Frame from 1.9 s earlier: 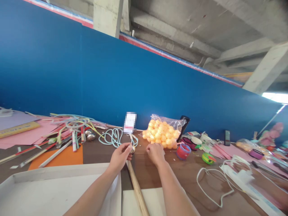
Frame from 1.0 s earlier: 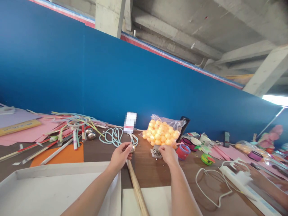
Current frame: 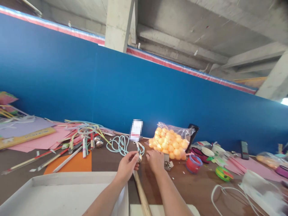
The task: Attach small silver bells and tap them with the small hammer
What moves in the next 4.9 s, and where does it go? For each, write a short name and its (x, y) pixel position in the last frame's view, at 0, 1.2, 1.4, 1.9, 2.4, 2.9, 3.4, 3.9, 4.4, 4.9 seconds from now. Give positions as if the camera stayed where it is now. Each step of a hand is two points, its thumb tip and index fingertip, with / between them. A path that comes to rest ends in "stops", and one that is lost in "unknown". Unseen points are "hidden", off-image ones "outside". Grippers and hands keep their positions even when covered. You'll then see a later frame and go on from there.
small silver bell ornament: (139, 158) (140, 158) (139, 159) (140, 159) (140, 159) (141, 159) (139, 156) (136, 152) (139, 156) (140, 157)
left hand: (139, 154)/(139, 153) (139, 155)/(139, 153) (139, 155)/(139, 153) (139, 155)/(139, 154) (140, 156)/(140, 154) (140, 156)/(140, 154) (138, 153)/(138, 151) (133, 151)/(136, 148) (138, 154)/(139, 150) (141, 158)/(141, 151)
right hand: (149, 153)/(147, 154) (169, 160)/(167, 159) (176, 161)/(175, 163) (173, 177)/(173, 179) (171, 161)/(170, 160) (165, 168)/(167, 172) (161, 165)/(161, 168) (148, 153)/(149, 155) (147, 159)/(146, 158) (147, 159)/(146, 158)

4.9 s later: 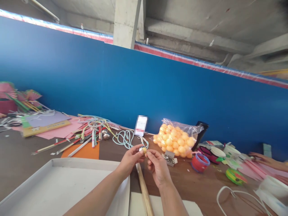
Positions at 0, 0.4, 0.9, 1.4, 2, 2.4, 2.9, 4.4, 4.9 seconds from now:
left hand: (143, 151)/(144, 145) (145, 154)/(145, 145) (146, 157)/(146, 147) (146, 157)/(146, 148) (145, 156)/(147, 147) (146, 156)/(147, 148) (146, 157)/(147, 148) stops
right hand: (149, 153)/(148, 152) (149, 154)/(147, 152) (150, 154)/(149, 152) (151, 153)/(150, 154) (151, 154)/(150, 156) (151, 154)/(150, 156) (151, 154)/(151, 156) stops

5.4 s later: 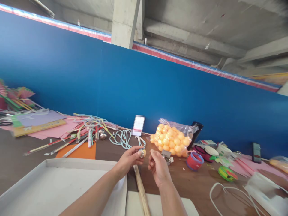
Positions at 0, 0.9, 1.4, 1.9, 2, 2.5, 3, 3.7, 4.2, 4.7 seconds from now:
small silver bell ornament: (142, 154) (129, 143) stops
small wooden-handled hammer: (141, 188) (146, 174) (143, 168) (145, 167) (143, 168) (145, 168) (142, 169) stops
left hand: (141, 152)/(144, 148) (128, 141)/(128, 138) (129, 141)/(128, 138) (129, 141)/(129, 139) (129, 141)/(129, 139) (128, 141)/(128, 139) (127, 141)/(128, 139) (128, 140)/(128, 140) (128, 140)/(129, 137) (128, 140)/(129, 138)
right hand: (152, 150)/(151, 155) (143, 166)/(142, 163) (140, 160)/(139, 151) stops

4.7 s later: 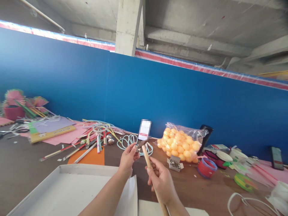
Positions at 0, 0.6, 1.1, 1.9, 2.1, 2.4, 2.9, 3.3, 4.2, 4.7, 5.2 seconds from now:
small wooden-handled hammer: (153, 176) (152, 176) (152, 175) (151, 175) (150, 176) (154, 175) (151, 177) (152, 176) (152, 176) (157, 176) (159, 184)
right hand: (149, 166)/(149, 156) (148, 166)/(148, 156) (147, 166)/(148, 156) (147, 166)/(148, 157) (147, 166)/(147, 157) (150, 164)/(150, 155) (148, 166)/(149, 156) (148, 167)/(149, 157) (147, 167)/(148, 157) (152, 162)/(153, 155) (153, 164)/(149, 167)

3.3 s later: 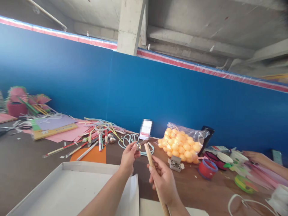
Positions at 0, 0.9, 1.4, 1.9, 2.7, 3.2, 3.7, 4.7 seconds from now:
small silver bell ornament: (138, 146) (138, 146) (138, 145) (139, 145) (142, 148) (142, 149) stops
small wooden-handled hammer: (154, 175) (154, 175) (159, 175) (161, 183) (151, 188) stops
left hand: (137, 144)/(137, 142) (136, 145)/(136, 142) (136, 145)/(137, 141) (136, 145)/(138, 144) (139, 146)/(140, 147) (139, 147)/(141, 148) stops
right hand: (151, 166)/(151, 156) (150, 167)/(150, 157) (155, 162)/(155, 155) (155, 164)/(151, 167) (162, 163)/(159, 162) (184, 164)/(182, 163) (180, 162)/(180, 163) (176, 157)/(175, 158)

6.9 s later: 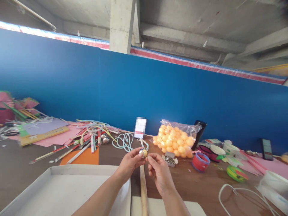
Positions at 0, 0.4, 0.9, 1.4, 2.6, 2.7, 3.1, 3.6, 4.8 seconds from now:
left hand: (143, 154)/(145, 148) (146, 158)/(147, 148) (146, 159)/(147, 149) stops

